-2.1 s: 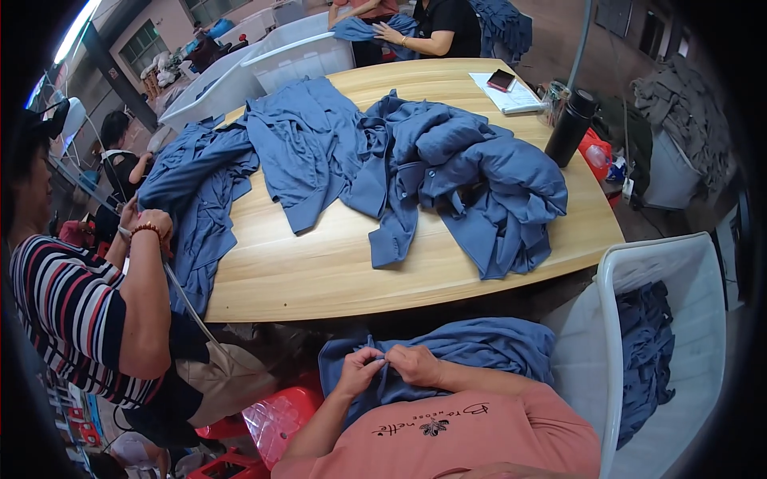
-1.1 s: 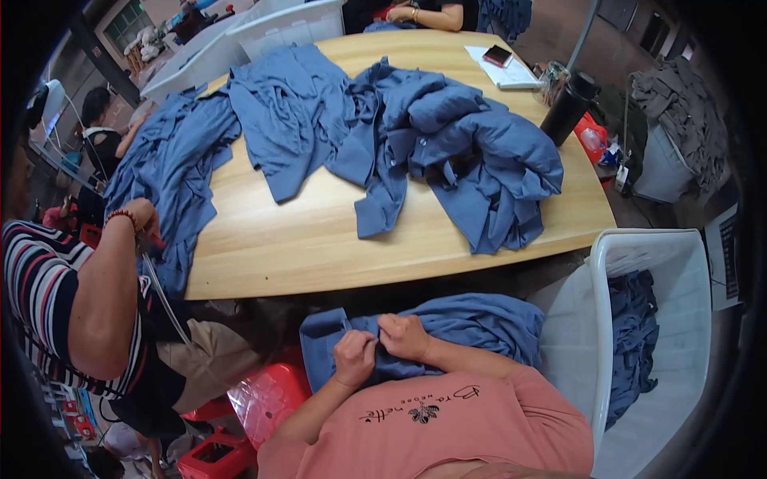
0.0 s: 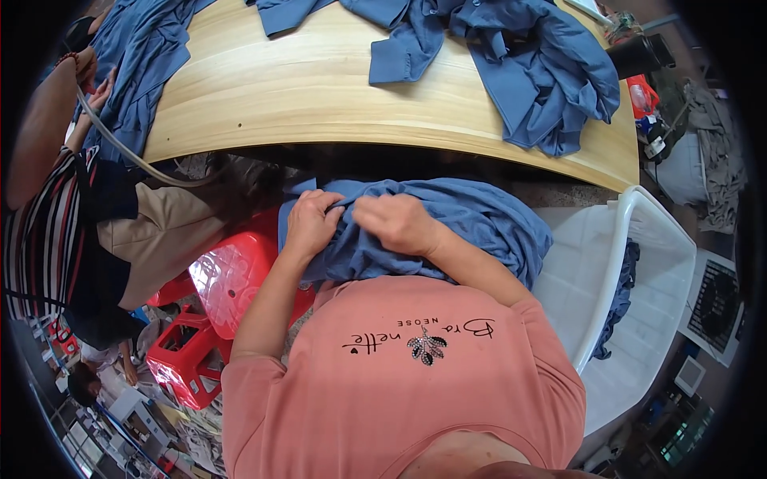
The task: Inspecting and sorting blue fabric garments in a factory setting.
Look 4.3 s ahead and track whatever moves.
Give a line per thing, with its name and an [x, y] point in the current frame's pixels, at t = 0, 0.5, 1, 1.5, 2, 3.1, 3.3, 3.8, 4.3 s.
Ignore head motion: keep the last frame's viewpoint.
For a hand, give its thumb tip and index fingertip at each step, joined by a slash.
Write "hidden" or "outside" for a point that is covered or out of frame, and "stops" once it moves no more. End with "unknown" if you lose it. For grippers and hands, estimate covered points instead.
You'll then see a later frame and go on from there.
left hand: [338, 208]/[335, 202] [326, 210]/[325, 208] [346, 213]/[348, 207] [343, 221]/[344, 215] [342, 224]/[342, 220] [351, 220]/[350, 221] stops
right hand: [374, 218]/[362, 209] [371, 229]/[362, 225] [371, 227]/[364, 224] [373, 219]/[367, 216] [370, 226]/[362, 224] [363, 233]/[360, 231] [360, 229]/[360, 225] stops

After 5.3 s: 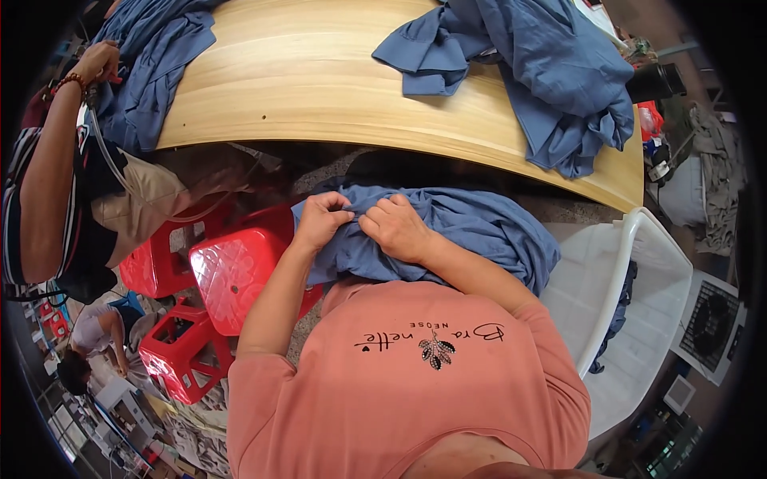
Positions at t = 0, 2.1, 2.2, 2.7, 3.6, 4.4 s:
blue button-up shirt: [453, 223] [454, 221] [458, 221] [466, 221] [469, 223] [478, 215]
left hand: [351, 214]/[351, 211] [359, 218]/[361, 215] [350, 227]/[352, 223] [339, 223]/[344, 218] [343, 222]/[349, 218] [497, 84]/[513, 55]
right hand: [372, 232]/[369, 227] [374, 218]/[368, 212] [366, 225]/[359, 217] [362, 222]/[361, 219] [361, 221]/[362, 217] [359, 230]/[355, 224]

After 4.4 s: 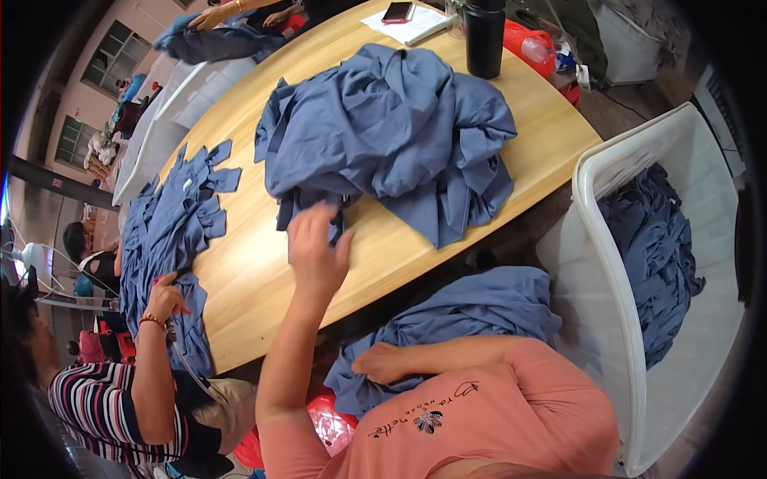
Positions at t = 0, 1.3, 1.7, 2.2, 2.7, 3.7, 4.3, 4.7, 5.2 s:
blue button-up shirt: [441, 314] [506, 307] [506, 307] hidden hidden hidden hidden hidden hidden
blue button-up shirt: [366, 126] [384, 263] [399, 273] [390, 357] [420, 364] [438, 335] [431, 332] stops
left hand: [349, 235]/[333, 211] [384, 321]/[398, 305] [389, 220]/[402, 204] [211, 422]/[191, 404] [348, 398]/[342, 382] [382, 366]/[379, 365] [368, 371]/[368, 376] [374, 350]/[376, 340] [367, 356]/[367, 352]
right hand: [370, 374]/[365, 371] [377, 301]/[374, 295] [382, 291]/[379, 285] [546, 359]/[539, 357] [464, 352]/[458, 337] [385, 363]/[376, 358] [382, 368]/[376, 368] [377, 365]/[374, 366] [381, 359]/[372, 360]

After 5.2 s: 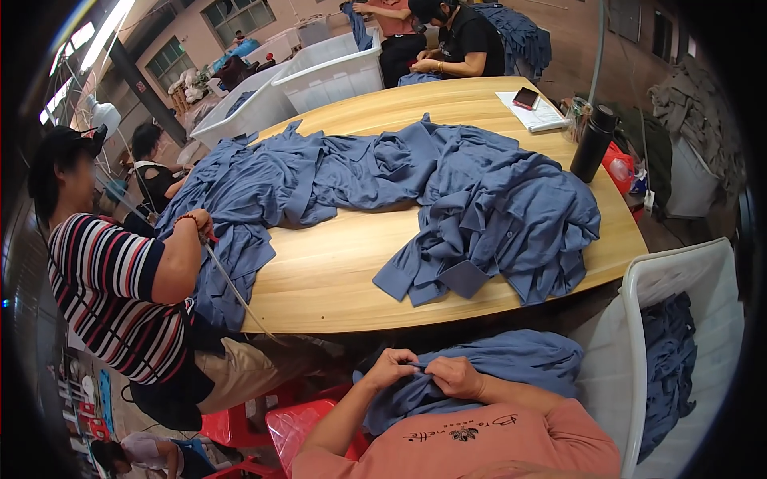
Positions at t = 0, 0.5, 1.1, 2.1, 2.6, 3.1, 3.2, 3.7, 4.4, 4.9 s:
left hand: [415, 371]/[417, 368] [420, 375]/[421, 374] [420, 373]/[420, 378] [419, 379]/[419, 377] [418, 369]/[417, 367] [407, 374]/[405, 369] [406, 375]/[403, 371] [398, 377]/[396, 373] [413, 379]/[414, 379] [409, 378]/[413, 377]
right hand: [435, 375]/[429, 372] [430, 388]/[427, 387] [429, 385]/[427, 383] [430, 382]/[429, 379] [431, 366]/[435, 367] [431, 376]/[422, 370] [423, 386]/[416, 381] [413, 388]/[412, 386] stops

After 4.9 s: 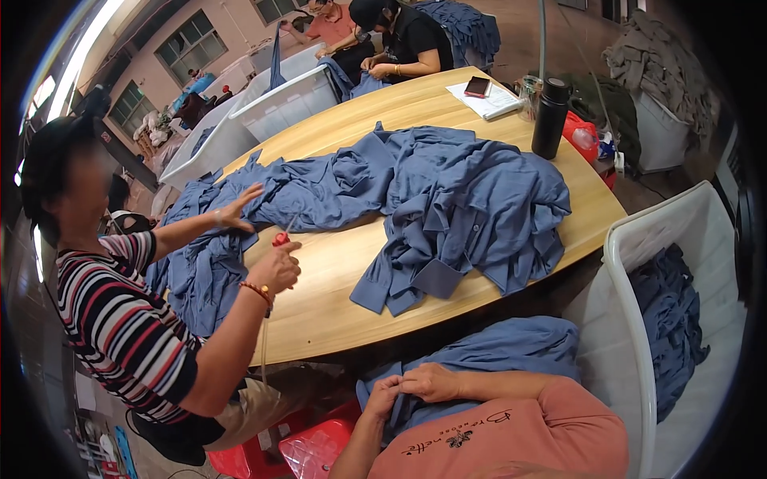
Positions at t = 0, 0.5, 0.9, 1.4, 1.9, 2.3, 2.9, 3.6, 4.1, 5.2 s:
left hand: [406, 385]/[410, 384] [403, 384]/[407, 383] [401, 384]/[404, 382] [405, 387]/[406, 383] [405, 388]/[406, 385] [404, 388]/[406, 384] [404, 381]/[403, 381] [390, 380]/[391, 379] [394, 385]/[392, 382] [397, 376]/[398, 374]
right hand: [409, 391]/[403, 390] [410, 394]/[409, 392] [412, 392]/[407, 389] [412, 387]/[408, 380] [411, 390]/[413, 383] [413, 389]/[418, 384] [413, 378]/[419, 375] [401, 399]/[394, 396] [406, 389]/[402, 385] [426, 388]/[423, 385]

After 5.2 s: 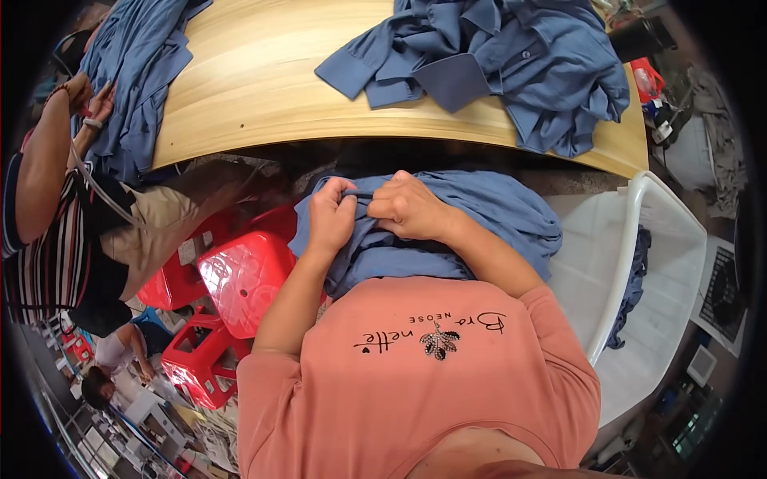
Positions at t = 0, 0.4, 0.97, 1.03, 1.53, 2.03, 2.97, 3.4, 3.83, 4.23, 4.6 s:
blue button-up shirt: [461, 206] [456, 209] [472, 211] [474, 209] [476, 207] [471, 209] [479, 208] [561, 235] stops
blue button-up shirt: [527, 48] [527, 48] [527, 48] [527, 48] [527, 48] [527, 48] [527, 48] [517, 38] [483, 113] [477, 133] [481, 238]
left hand: [350, 195]/[351, 192] [361, 201]/[360, 198] [354, 213]/[357, 212] [353, 212]/[356, 211] [352, 210]/[352, 210] [346, 215]/[349, 210] [338, 210]/[341, 204] [456, 64]/[464, 45] [417, 244]/[426, 197] [416, 168]/[410, 137] [416, 287]/[428, 194]
right hand: [384, 223]/[382, 218] [374, 224]/[369, 222] [367, 230]/[362, 225] [366, 230]/[362, 224] [362, 226]/[357, 219] [366, 216]/[363, 210] [355, 224]/[357, 215] [369, 180]/[372, 169] [429, 128]/[403, 115] [448, 154]/[419, 133] [494, 237]/[479, 192]

